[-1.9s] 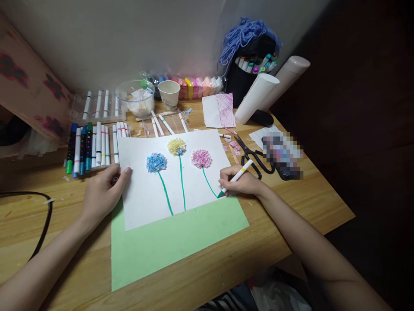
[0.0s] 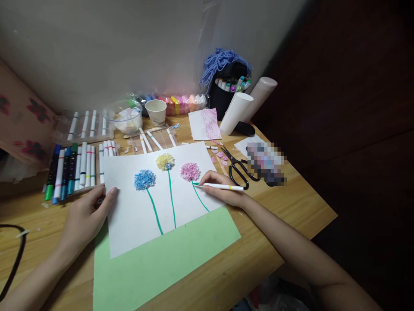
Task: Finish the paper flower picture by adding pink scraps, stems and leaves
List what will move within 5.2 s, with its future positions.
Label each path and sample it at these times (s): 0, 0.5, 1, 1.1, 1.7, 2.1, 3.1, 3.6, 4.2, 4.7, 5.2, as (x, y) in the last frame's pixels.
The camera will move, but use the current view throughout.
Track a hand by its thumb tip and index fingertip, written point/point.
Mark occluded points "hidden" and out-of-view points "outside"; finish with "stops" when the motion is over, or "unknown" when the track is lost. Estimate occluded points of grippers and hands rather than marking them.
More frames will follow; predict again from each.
white marker with yellow band and green tip: (220, 186) (215, 197) (207, 204) (202, 205) (193, 186) (190, 185) (189, 188) (190, 185) (190, 188) stops
right hand: (202, 188)/(201, 186) (203, 201)/(196, 194) (194, 209)/(190, 201) (190, 207)/(185, 199) (184, 182)/(182, 184) (182, 182)/(180, 184) (181, 184)/(179, 186) (181, 179)/(179, 182) (181, 183)/(180, 186) (178, 183)/(176, 186) (177, 183)/(175, 185)

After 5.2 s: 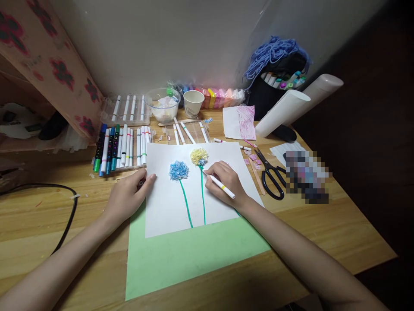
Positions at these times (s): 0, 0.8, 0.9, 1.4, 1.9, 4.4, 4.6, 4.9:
white marker with yellow band and green tip: (220, 184) (219, 182) (219, 183) (222, 184) (221, 185) (251, 189) (244, 197) (217, 201)
right hand: (209, 177)/(208, 179) (209, 176)/(207, 177) (210, 177)/(208, 179) (211, 177)/(209, 180) (211, 178)/(210, 180) (236, 187)/(234, 186) (231, 196)/(226, 192) (206, 200)/(203, 194)

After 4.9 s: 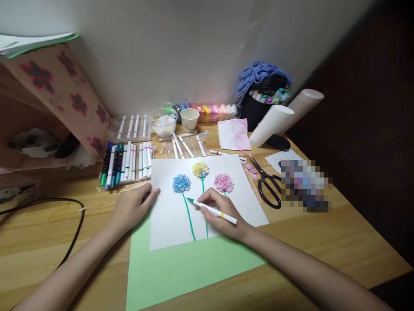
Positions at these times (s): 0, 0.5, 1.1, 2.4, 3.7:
white marker with yellow band and green tip: (213, 211) (209, 203) stops
right hand: (203, 210)/(200, 204) (197, 202)/(196, 201) stops

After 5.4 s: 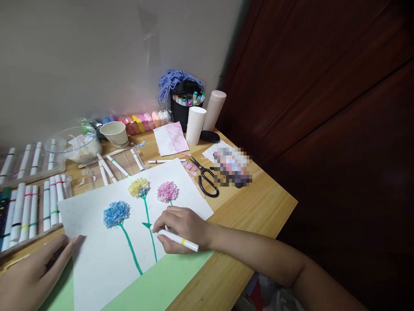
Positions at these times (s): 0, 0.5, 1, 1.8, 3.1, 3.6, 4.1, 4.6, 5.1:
white marker with yellow band and green tip: (173, 237) (179, 241) (199, 200) (199, 196) (198, 197) (198, 196) (204, 190) (195, 205) (190, 203)
small white marker cap: hidden hidden hidden hidden hidden hidden hidden (144, 209) (154, 215)
right hand: (161, 238)/(155, 235) (165, 236)/(162, 235) (176, 205)/(179, 204) (179, 199)/(180, 200) (178, 202)/(179, 202) (178, 202)/(178, 201) (183, 195)/(185, 197) (177, 207)/(176, 207) (183, 190)/(173, 212)

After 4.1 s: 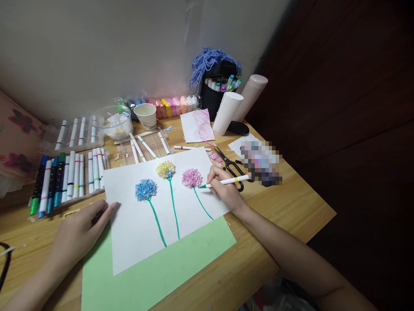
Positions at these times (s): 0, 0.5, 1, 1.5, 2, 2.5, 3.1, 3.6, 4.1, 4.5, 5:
white marker with yellow band and green tip: (226, 181) (218, 194) (214, 191) (215, 194) (216, 195) (176, 199) (138, 150) (159, 142) stops
white marker with dark green band and brown tip: (66, 178) (66, 178) (66, 178) (66, 178) (66, 178) (66, 178) (64, 179) (62, 179) (30, 172) (123, 197) (222, 199)
small white marker cap: hidden (172, 189) (181, 196) (182, 200) (183, 205) (114, 220) hidden hidden hidden hidden hidden
right hand: (209, 182)/(211, 184) (209, 192)/(206, 192) (216, 177)/(202, 196) (212, 181)/(200, 199) (200, 186)/(193, 203) (118, 216)/(126, 218) (102, 157)/(99, 158) (63, 182)/(68, 165) (35, 148)/(39, 144) (148, 250)/(121, 254) (201, 194)/(200, 201)

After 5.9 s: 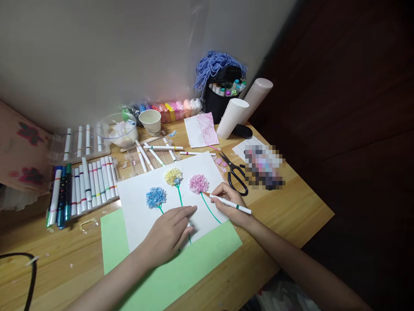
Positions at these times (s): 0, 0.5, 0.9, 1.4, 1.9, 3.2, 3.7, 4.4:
white marker with dark green band and brown tip: (229, 203) (227, 202) (228, 202) (227, 202) (220, 220) (184, 204) (163, 151) (159, 156)
small white marker cap: (190, 225) (190, 224) (189, 224) (189, 221) (185, 219) (159, 233) hidden hidden
left hand: (189, 228)/(189, 230) (190, 227)/(189, 229) (190, 227)/(190, 229) (189, 226)/(190, 229) (187, 222)/(191, 220) (153, 228)/(154, 249) (87, 190)/(78, 199) (134, 183)/(136, 183)
right hand: (212, 198)/(214, 198) (212, 198)/(213, 197) (212, 199)/(213, 198) (213, 199)/(213, 197) (206, 226)/(203, 220) (159, 229)/(157, 228) (164, 152)/(167, 150) (168, 154)/(168, 152)

